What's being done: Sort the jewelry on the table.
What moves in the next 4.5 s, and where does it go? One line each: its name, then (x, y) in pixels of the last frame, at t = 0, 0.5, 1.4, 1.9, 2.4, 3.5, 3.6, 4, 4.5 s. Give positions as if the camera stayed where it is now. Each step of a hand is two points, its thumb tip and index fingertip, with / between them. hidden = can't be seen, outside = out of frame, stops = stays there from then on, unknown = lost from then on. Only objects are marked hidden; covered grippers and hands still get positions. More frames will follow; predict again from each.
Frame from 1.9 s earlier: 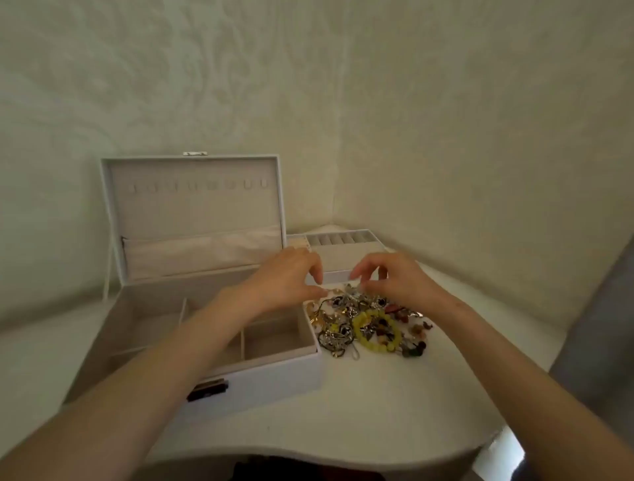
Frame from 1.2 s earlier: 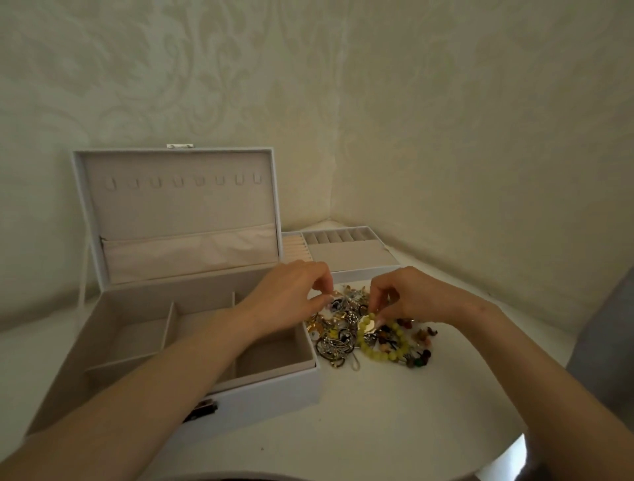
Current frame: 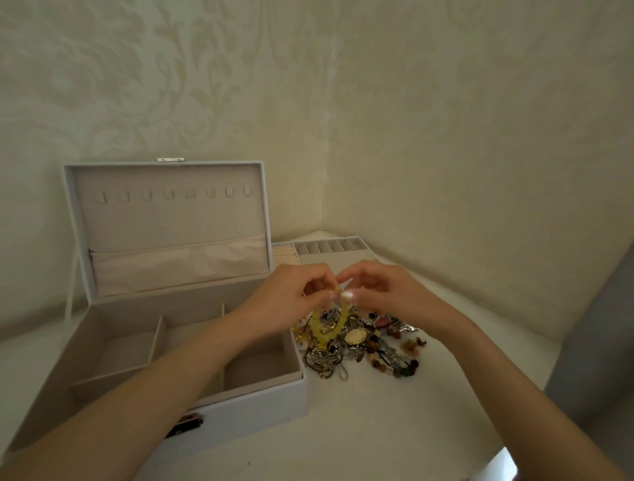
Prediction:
white jewelry box: (173, 305) (173, 305) (195, 299) (79, 319) (75, 314) stops
white jewelry tray insert: (325, 254) (325, 254) (325, 254) (325, 254) (325, 254) (319, 262) (314, 262) (287, 256) (306, 251)
yellow bead bracelet: (329, 315) (354, 320) (349, 330) (346, 336) (346, 336) (345, 310) (343, 304) (347, 291) (345, 283)
left hand: (339, 293)/(341, 295) (252, 249)/(252, 244) (274, 336)/(273, 295) (186, 314)/(188, 309) (282, 296)/(277, 277) (286, 278)/(277, 266) (292, 282)/(277, 272) (290, 282)/(279, 269) (288, 279)/(296, 269)
right hand: (340, 295)/(336, 285) (352, 300)/(346, 303) (281, 313)/(275, 301) (193, 328)/(198, 311) (295, 303)/(288, 298) (351, 284)/(340, 276) (350, 279)/(340, 274) (355, 267)/(346, 260) (354, 261)/(347, 253)

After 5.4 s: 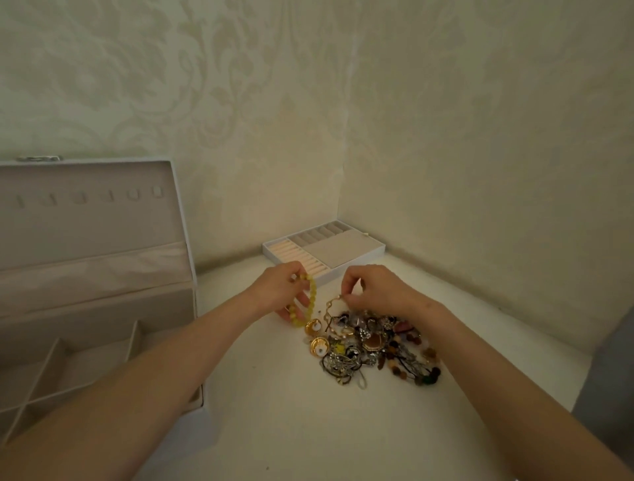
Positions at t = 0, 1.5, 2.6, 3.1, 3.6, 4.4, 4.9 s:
yellow bead bracelet: (301, 300) (300, 316) stops
thin gold pearl bracelet: (337, 308) (343, 280) (351, 296) (347, 282) (349, 285) (348, 284) (351, 279)
dark cord necklace: (342, 359) (342, 359) (341, 345) (343, 338) (342, 340) (340, 333) (338, 336)
left hand: (306, 282)/(309, 287) (329, 301)/(333, 295) (337, 301)/(342, 307) (331, 304)/(341, 297) (335, 313)/(340, 310) (337, 301)/(336, 306) (334, 302)/(334, 299)
right hand: (344, 300)/(343, 297) (353, 274)/(357, 276) (353, 287)/(357, 283) (348, 282)/(358, 282) (354, 279)/(363, 278) (352, 277)/(360, 279) (353, 273)/(361, 275)

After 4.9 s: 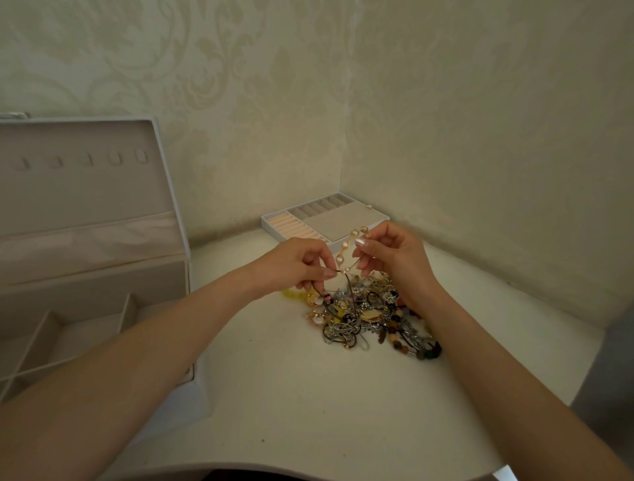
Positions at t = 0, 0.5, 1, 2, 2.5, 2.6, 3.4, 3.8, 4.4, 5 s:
yellow bead bracelet: (298, 291) (300, 282) (349, 243) (396, 242) (399, 234) stops
thin gold pearl bracelet: (352, 250) (356, 241) (390, 208) (413, 245) (403, 239) stops
pale blue bead bracelet: hidden hidden hidden (420, 285) (420, 285) (420, 285) (417, 259) (416, 238) (416, 238) (412, 253)
left hand: (334, 275)/(334, 272) (301, 273)/(282, 265) (350, 228)/(346, 223) (383, 244)/(385, 239) (373, 258)/(374, 247) (381, 268)/(386, 252) (397, 262)/(398, 261) (403, 264)/(403, 249) (386, 273)/(392, 262) (378, 270)/(379, 269)
right hand: (355, 245)/(363, 247) (367, 235)/(373, 235) (400, 208)/(408, 210) (422, 250)/(426, 244) (415, 257)/(414, 252) (415, 278)/(415, 273) (411, 237)/(414, 238) (417, 214)/(419, 215) (426, 225)/(427, 225) (426, 247)/(416, 238)

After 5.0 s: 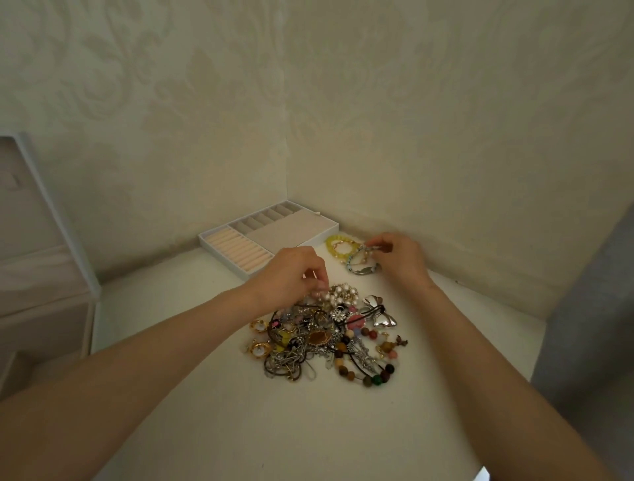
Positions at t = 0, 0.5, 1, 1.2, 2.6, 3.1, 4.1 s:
white pearl bracelet: (342, 295) (335, 297) (335, 276) (334, 264) (377, 266) stops
left hand: (325, 284)/(326, 283) (331, 301)/(324, 291) (329, 270)/(327, 259) (329, 255)/(328, 245) (308, 274)/(311, 270) (287, 313)/(283, 299) (270, 325)/(268, 313)
right hand: (376, 252)/(365, 244) (336, 298)/(338, 286) (344, 277)/(339, 271) (344, 270)/(334, 269) (380, 258)/(370, 248) (313, 293)/(306, 288) (333, 323)/(325, 310)

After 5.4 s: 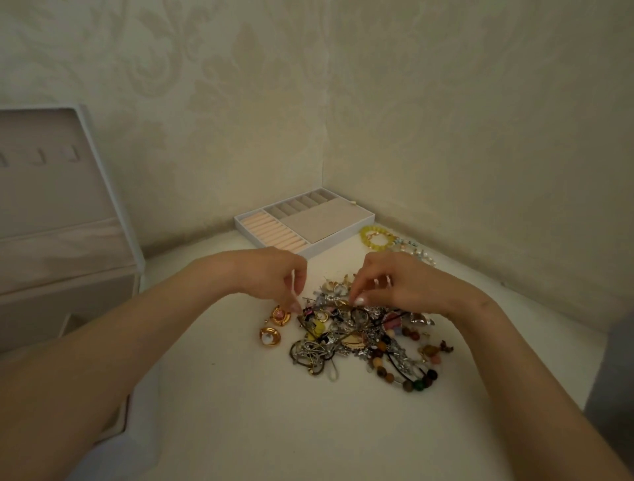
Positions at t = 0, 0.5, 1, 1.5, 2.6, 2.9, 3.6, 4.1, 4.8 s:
multicolored bead bracelet: (403, 361) (403, 361) (403, 361) (403, 361) (403, 361) (403, 361) (403, 361) (394, 370) (390, 267)
dark cord necklace: (314, 342) (312, 341) (313, 338) (311, 346) (292, 350) stops
left hand: (307, 313)/(305, 292) (310, 320)/(320, 304) (322, 305)/(333, 296) (321, 317)/(327, 340) (300, 290)/(322, 311) (276, 270)/(284, 298) (355, 344)/(367, 338) (371, 384)/(383, 368) (368, 270)/(372, 250)
right hand: (348, 302)/(344, 301) (374, 330)/(368, 315) (375, 328)/(360, 320) (389, 280)/(380, 276) (382, 266)/(386, 262) (377, 280)/(374, 273) (404, 334)/(399, 315) (394, 322)/(389, 306) (388, 248)/(387, 252)

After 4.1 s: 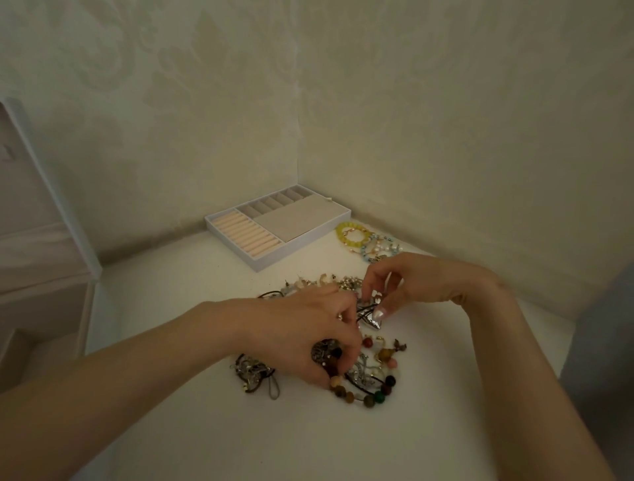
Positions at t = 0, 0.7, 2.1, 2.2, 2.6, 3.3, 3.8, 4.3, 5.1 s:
multicolored bead bracelet: (363, 371) (358, 264) (410, 272) stops
gold earring with white center: (238, 341) (238, 341) (238, 341) (238, 341) (219, 349) (204, 334) stops
dark cord necklace: (254, 369) (254, 369) (254, 369) (254, 369) (254, 369) (254, 369) (249, 358) (248, 359) (231, 363)
left hand: (343, 386)/(355, 368) (338, 268)/(342, 247) (288, 315)/(291, 306) (277, 331)/(280, 315) (239, 352)/(243, 318) (268, 296)/(271, 285) (261, 347)/(284, 305) (274, 349)/(284, 301) (242, 372)/(278, 308)
right hand: (368, 319)/(363, 303) (357, 245)/(357, 248) (373, 239)/(368, 234) (344, 255)/(340, 252) (311, 307)/(307, 300) (321, 298)/(307, 292) (315, 318)/(305, 297) (310, 358)/(301, 337) (313, 307)/(309, 302)

